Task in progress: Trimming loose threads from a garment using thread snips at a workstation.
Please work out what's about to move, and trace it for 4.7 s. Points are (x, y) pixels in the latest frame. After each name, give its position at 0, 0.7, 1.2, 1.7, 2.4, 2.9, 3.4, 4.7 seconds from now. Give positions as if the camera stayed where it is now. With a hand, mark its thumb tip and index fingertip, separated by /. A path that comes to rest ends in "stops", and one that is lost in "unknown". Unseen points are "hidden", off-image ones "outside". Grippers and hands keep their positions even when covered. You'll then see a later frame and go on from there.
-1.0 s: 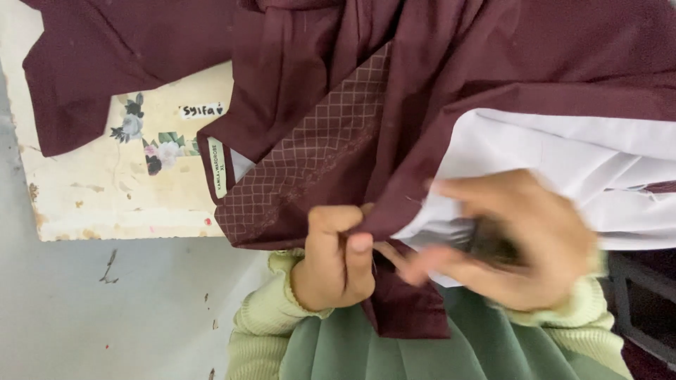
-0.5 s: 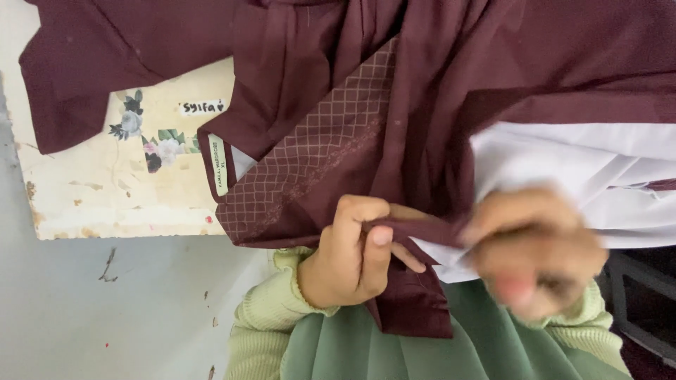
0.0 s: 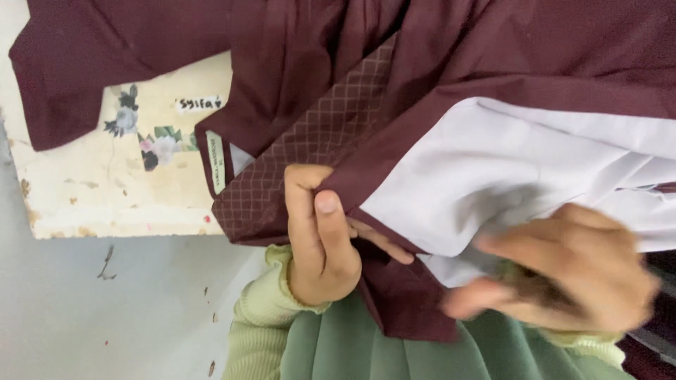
maroon garment with white lining: (407, 137) (405, 123) (391, 131) (385, 140) (411, 116) (434, 119) (425, 107) hidden
black thread snips: (533, 285) (495, 233) (496, 309) (642, 315) hidden hidden outside hidden
left hand: (336, 187)/(343, 188) (260, 139)/(278, 138) (273, 174)/(292, 171) (357, 249)/(369, 237) (310, 239)/(312, 225) (171, 219)/(195, 208) (140, 190)/(158, 193) unknown
right hand: (476, 303)/(491, 244) (476, 227)/(454, 206) (431, 279)/(421, 263) (616, 257)/(594, 275) unknown

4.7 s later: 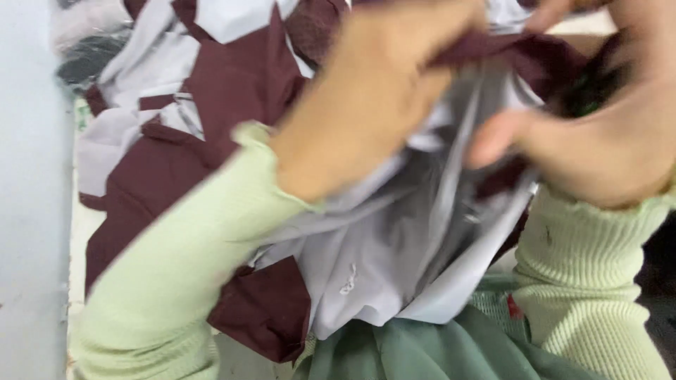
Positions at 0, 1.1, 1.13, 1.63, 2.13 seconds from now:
maroon garment with white lining: (370, 179) (305, 190) (303, 190) (285, 188) (268, 179)
black thread snips: (591, 90) hidden hidden (387, 238) (365, 229)
left hand: (471, 82)/(494, 52) (254, 259)/(257, 250) (251, 260)/(254, 253) (316, 246)/(320, 250) (317, 239)/(313, 203)
right hand: (479, 149)/(551, 18) (506, 168)/(504, 174) (493, 187)/(491, 178) (369, 213)/(361, 205) (363, 249)/(366, 222)

